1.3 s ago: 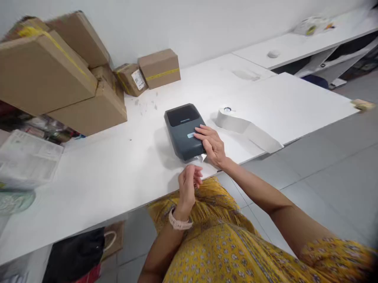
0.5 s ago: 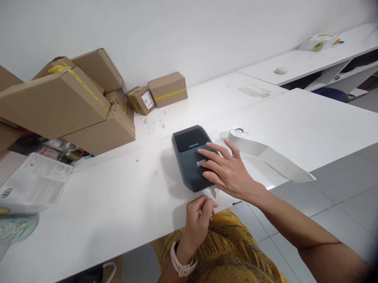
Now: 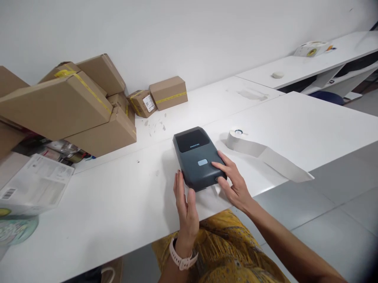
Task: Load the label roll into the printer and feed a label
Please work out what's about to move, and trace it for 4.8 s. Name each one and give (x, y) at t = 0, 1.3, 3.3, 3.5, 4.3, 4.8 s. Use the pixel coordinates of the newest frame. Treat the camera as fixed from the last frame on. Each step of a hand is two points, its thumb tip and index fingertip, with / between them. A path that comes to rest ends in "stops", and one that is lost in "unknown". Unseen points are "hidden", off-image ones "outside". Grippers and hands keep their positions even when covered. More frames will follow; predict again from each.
dark grey label printer: (198, 158) (192, 140) stops
large white label roll: (237, 139) (237, 139) (209, 137) (194, 153) stops
small white paper roll: hidden (196, 156) hidden hidden hidden (213, 144)
left hand: (188, 186)/(180, 172) (189, 157)/(175, 142) (185, 160)/(175, 143) stops
right hand: (217, 176)/(211, 162) (198, 153)/(195, 156) (211, 154)/(197, 140) (203, 160)/(189, 151) (192, 162)/(184, 148) (203, 192)/(191, 173)

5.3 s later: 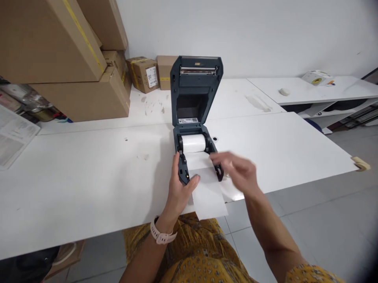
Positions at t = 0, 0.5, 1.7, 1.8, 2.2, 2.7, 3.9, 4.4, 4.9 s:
dark grey label printer: (195, 128) (198, 131) (198, 148) (199, 148) (198, 148) (199, 150) (197, 129) (201, 134) (197, 128)
left hand: (197, 172)/(177, 152) (197, 178)/(173, 157) (214, 204)/(212, 208) (212, 204)/(209, 208) (188, 191)/(179, 181) (200, 181)/(173, 156) (184, 148)/(175, 133) stops
right hand: (219, 158)/(208, 155) (234, 56)/(208, 68) (223, 175)/(209, 164) (223, 174)/(209, 163) (206, 169)/(202, 158) (215, 168)/(208, 152) (215, 78)/(207, 81) (194, 134)/(187, 125) (189, 143)/(181, 115)

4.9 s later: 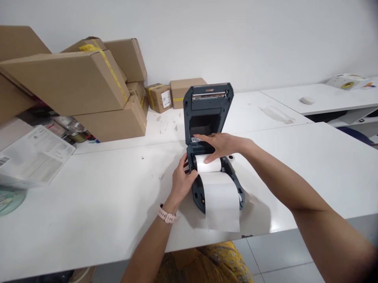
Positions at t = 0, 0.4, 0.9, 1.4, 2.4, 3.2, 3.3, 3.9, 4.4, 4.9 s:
large white label roll: (208, 164) (207, 164) (241, 154) (254, 158) stops
small white paper roll: (231, 159) (231, 159) (231, 159) (231, 159) (241, 160) (205, 167) stops
left hand: (196, 170)/(189, 152) (196, 170)/(188, 152) (195, 171)/(189, 152) (195, 170)/(187, 152) (195, 171)/(190, 151) (195, 171)/(190, 151) (195, 171)/(190, 151) (200, 168)/(190, 151) (202, 167)/(191, 151) (204, 167)/(189, 151)
right hand: (203, 163)/(194, 135) (204, 172)/(192, 151) (251, 173)/(221, 130) (256, 163)/(247, 140) (237, 159)/(230, 148) (208, 175)/(199, 171) (212, 186)/(203, 183) (218, 204)/(204, 195) (218, 206)/(206, 197) (244, 227)/(230, 209)

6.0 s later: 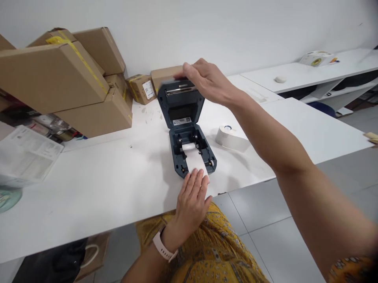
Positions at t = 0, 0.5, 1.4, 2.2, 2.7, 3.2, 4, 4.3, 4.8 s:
dark grey label printer: (187, 130) (189, 148) (191, 144) (190, 143) (191, 147) (187, 135) (186, 126) stops
small white paper roll: (189, 147) (189, 147) (189, 147) (189, 147) (189, 147) (189, 147) (189, 147) (188, 146) (195, 116)
left hand: (209, 194)/(208, 175) (209, 210)/(216, 199) (192, 184)/(196, 191) (172, 164)/(177, 175) (170, 151)/(172, 147) (170, 150)/(173, 147) (174, 151)/(183, 148) (173, 149)/(182, 150) (168, 147)/(178, 154)
right hand: (183, 64)/(174, 83) (204, 165)/(193, 153) (215, 163)/(201, 151) (199, 161)/(193, 152) (208, 165)/(203, 150) (209, 119)/(206, 90) (188, 124)/(184, 127) (192, 146)/(184, 147) (199, 127)/(187, 114)

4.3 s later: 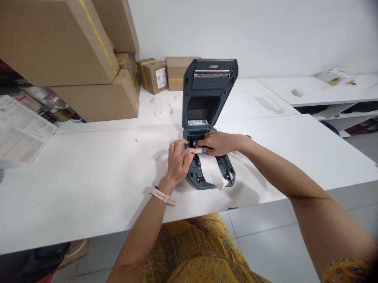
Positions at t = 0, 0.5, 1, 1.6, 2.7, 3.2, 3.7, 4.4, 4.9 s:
large white label roll: (245, 143) (245, 143) (245, 143) (245, 142) (244, 183) (240, 197) (242, 192) (247, 176) (247, 174)
small white paper roll: (202, 150) (227, 121) (236, 121) (235, 128) stops
left hand: (190, 153)/(196, 155) (185, 151)/(191, 158) (185, 151)/(191, 157) (186, 150)/(192, 157) (182, 150)/(190, 157) stops
right hand: (207, 151)/(196, 150) (227, 135)/(214, 116) (230, 128)/(236, 118) (257, 148)/(246, 137) (246, 158)/(244, 149) (240, 212)/(241, 192) (253, 189)/(237, 177) (231, 196)/(264, 178) (231, 183)/(270, 172)

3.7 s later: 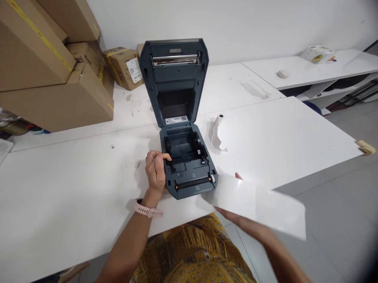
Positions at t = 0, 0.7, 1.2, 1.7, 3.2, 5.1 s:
large white label roll: (227, 194) (234, 173) (234, 172) outside (181, 150) (182, 149)
left hand: (158, 157)/(171, 161) (158, 157)/(171, 160) (159, 156)/(171, 160) (159, 158)/(172, 161) (159, 156)/(171, 162) (186, 186)/(159, 164)
right hand: (239, 190)/(223, 177) (219, 196)/(251, 172) (218, 182)/(256, 166) (290, 195)/(255, 156) (171, 153)/(178, 138) (205, 22)/(191, 28)

